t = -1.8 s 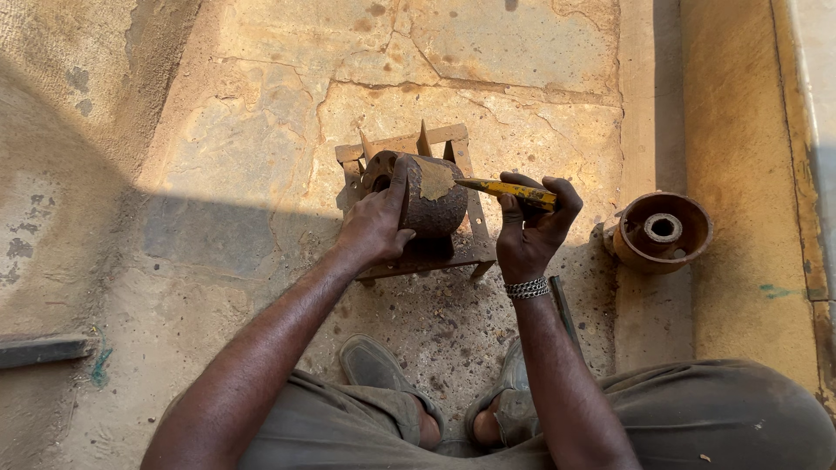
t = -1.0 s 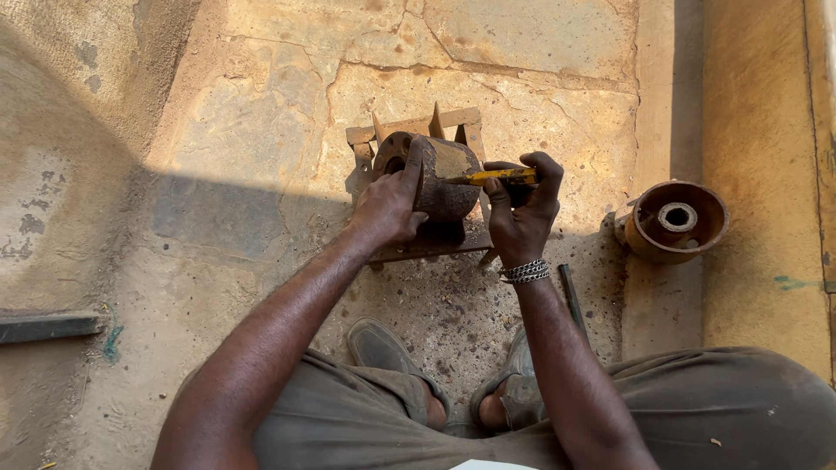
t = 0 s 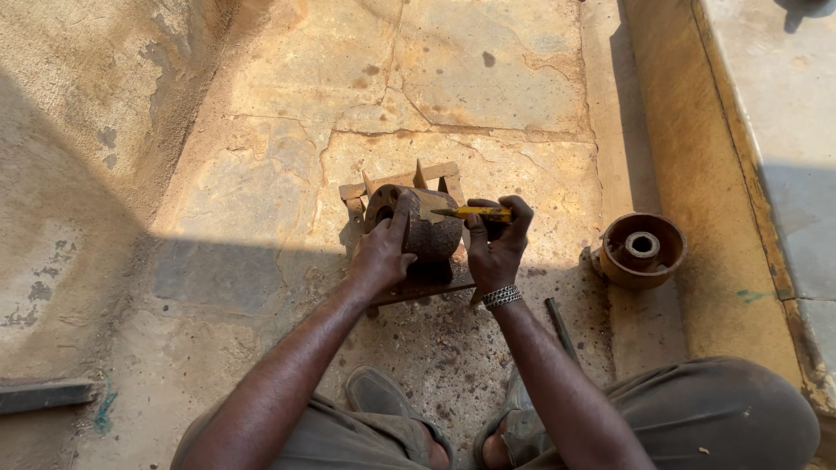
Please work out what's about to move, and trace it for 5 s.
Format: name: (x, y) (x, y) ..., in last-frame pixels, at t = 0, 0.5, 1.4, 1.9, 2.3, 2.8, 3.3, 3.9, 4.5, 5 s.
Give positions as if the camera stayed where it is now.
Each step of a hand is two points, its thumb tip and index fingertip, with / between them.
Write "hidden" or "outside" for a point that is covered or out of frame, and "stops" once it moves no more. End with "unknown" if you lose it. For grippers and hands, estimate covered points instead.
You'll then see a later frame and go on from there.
yellow chisel: (472, 213) (490, 211) (460, 210) (476, 205) (453, 216) (445, 205) (440, 214) (446, 218) (461, 217) (458, 226)
left hand: (416, 262)/(401, 195) (416, 264)/(406, 188) (411, 265)/(402, 184) (412, 266)/(391, 189) (414, 264)/(392, 188) (412, 264)/(394, 189) (416, 264)/(394, 187) (414, 261)/(392, 186) (411, 260)/(390, 186) (425, 250)/(383, 189)
right hand: (470, 214)/(497, 199) (484, 212)/(513, 199) (470, 210)/(496, 196) (468, 209)/(498, 197) (455, 212)/(480, 197) (455, 207)/(477, 192) (453, 212)/(475, 198) (451, 214)/(473, 199) (458, 215)/(484, 198) (455, 229)/(467, 198)

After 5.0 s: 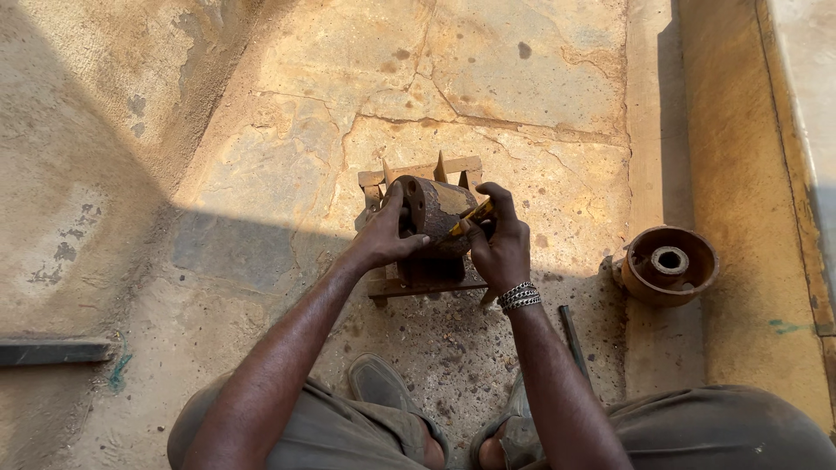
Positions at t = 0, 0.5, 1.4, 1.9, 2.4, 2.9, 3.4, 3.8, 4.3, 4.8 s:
yellow chisel: (470, 218) (519, 196) (509, 191) (473, 204) (487, 202) (499, 197) (490, 206) (509, 193) (495, 207) (501, 195)
left hand: (435, 241)/(396, 176) (405, 184)/(378, 166) (409, 182)/(390, 161) (410, 189)/(393, 166) (412, 192)/(396, 170) (410, 191)/(395, 168) (409, 188)/(395, 164) (407, 189)/(390, 162) (407, 189)/(391, 162) (410, 201)/(396, 170)
right hand: (467, 221)/(481, 190) (520, 193)/(538, 177) (506, 191)/(533, 182) (477, 201)/(498, 188) (476, 203)/(497, 191) (489, 200)/(509, 189) (490, 201)/(508, 192) (501, 194)/(522, 187) (496, 199)/(512, 188) (485, 194)/(501, 186)

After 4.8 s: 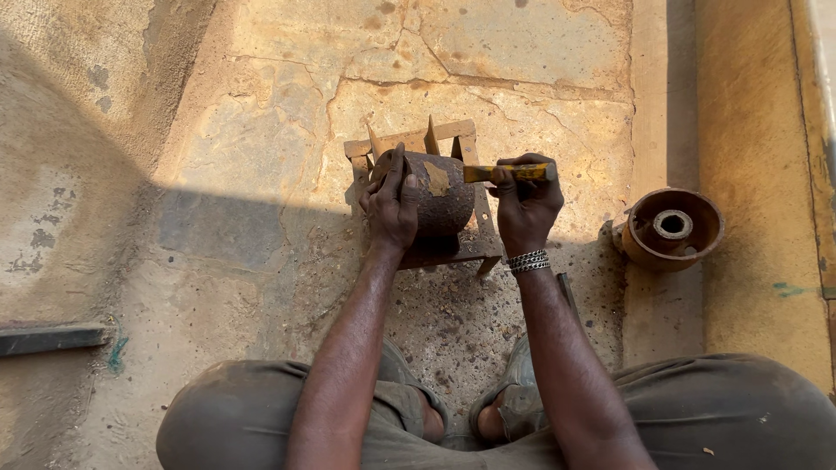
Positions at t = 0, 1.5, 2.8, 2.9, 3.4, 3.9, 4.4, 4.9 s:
yellow chisel: (509, 172) (493, 185) (483, 189) (496, 178) (482, 186) (476, 188) (501, 179) (492, 182)
right hand: (492, 172)/(509, 162) (475, 183)/(478, 177) (471, 178)/(475, 176) (483, 176)/(486, 170) (469, 178)/(472, 172) (472, 179)/(476, 175) (485, 177)/(489, 170) (480, 175)/(484, 173)

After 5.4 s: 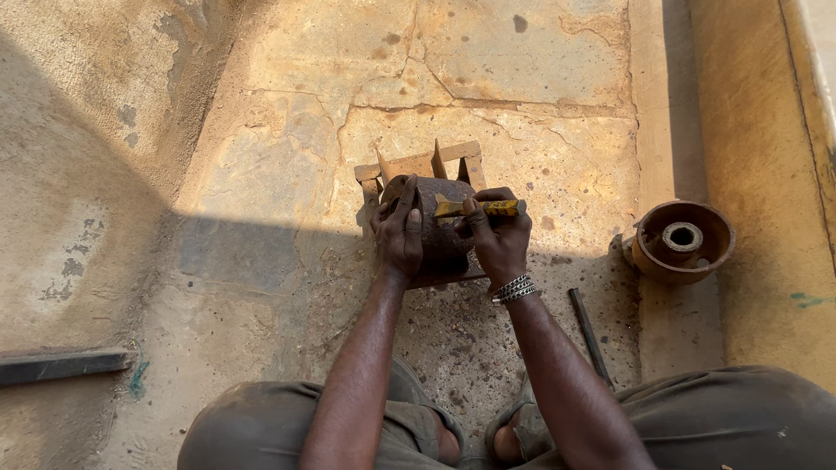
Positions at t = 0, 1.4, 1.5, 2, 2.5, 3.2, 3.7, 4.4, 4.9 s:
yellow chisel: (479, 208) (480, 208) (482, 206) (504, 191) (478, 207) (474, 212) (503, 194) (502, 191) (516, 187)
right hand: (478, 196)/(480, 192) (466, 206)/(472, 200) (473, 201)/(492, 186) (496, 193)/(537, 175) (482, 201)/(514, 180) (481, 203)/(509, 183) (500, 195)/(531, 179) (501, 193)/(533, 177) (505, 192)/(538, 179)

